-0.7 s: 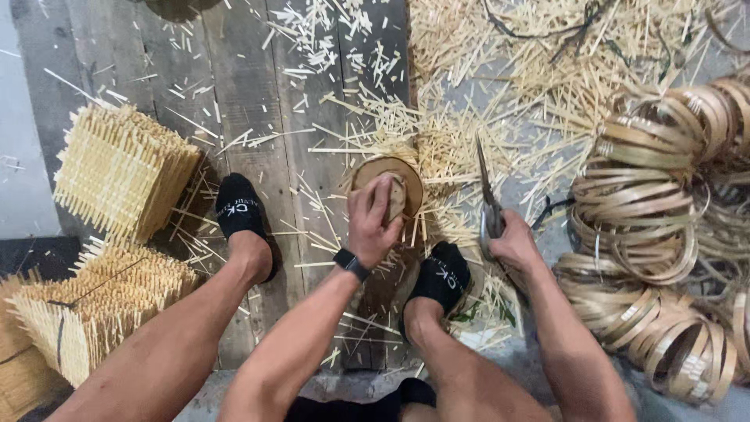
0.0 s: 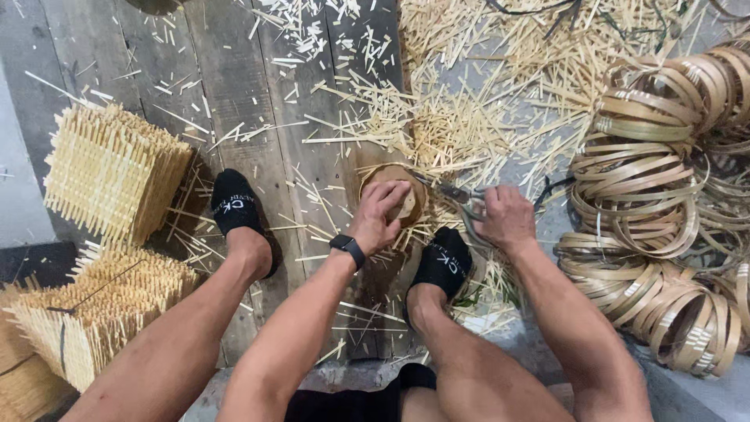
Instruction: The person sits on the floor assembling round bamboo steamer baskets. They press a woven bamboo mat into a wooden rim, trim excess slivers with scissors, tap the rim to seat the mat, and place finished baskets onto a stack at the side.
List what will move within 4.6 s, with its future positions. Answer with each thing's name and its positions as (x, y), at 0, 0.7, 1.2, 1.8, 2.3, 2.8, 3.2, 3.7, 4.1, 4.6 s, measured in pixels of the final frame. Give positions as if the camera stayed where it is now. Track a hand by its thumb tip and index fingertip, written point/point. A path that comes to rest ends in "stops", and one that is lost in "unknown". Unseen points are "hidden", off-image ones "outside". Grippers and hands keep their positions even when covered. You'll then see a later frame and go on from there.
large metal scissors: (457, 196) (456, 188) (459, 181) (445, 183) (436, 184) (437, 183) (434, 180) (442, 182) (489, 169) (486, 168)
round bamboo steamer basket: (393, 196) (390, 193) (390, 193) (387, 192) (387, 194) (384, 195) (385, 194) (386, 193) (385, 195) (393, 213)
round wooden press with block handle: (396, 200) (393, 192) (391, 193) (389, 190) (389, 195) (385, 193) (386, 193) (389, 193) (387, 198) (396, 218)
left hand: (395, 220)/(409, 183) (402, 221)/(413, 200) (395, 221)/(402, 191) (386, 212)/(385, 171) (373, 207)/(403, 179) (393, 220)/(407, 196) (394, 226)/(407, 211) (387, 227)/(407, 210) (388, 197)/(390, 181) (406, 177)/(401, 171)
right hand: (470, 208)/(486, 198) (476, 196)/(489, 186) (468, 193)/(497, 189) (458, 203)/(479, 188) (455, 197)/(478, 187) (460, 195)/(473, 184) (455, 194)/(471, 182) (459, 196)/(476, 181) (486, 197)/(513, 184) (416, 199)/(420, 195)

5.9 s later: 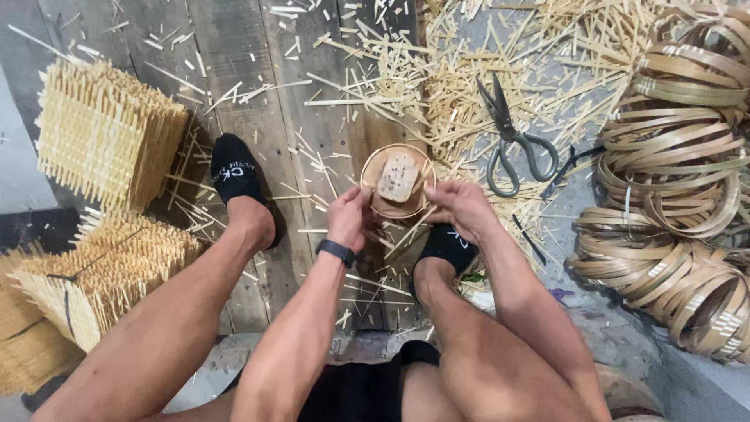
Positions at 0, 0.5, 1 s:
left hand: (372, 189)/(372, 182) (373, 190)/(370, 196) (390, 166)/(386, 154)
right hand: (427, 191)/(428, 193) (421, 194)/(430, 189) (403, 179)/(398, 180)

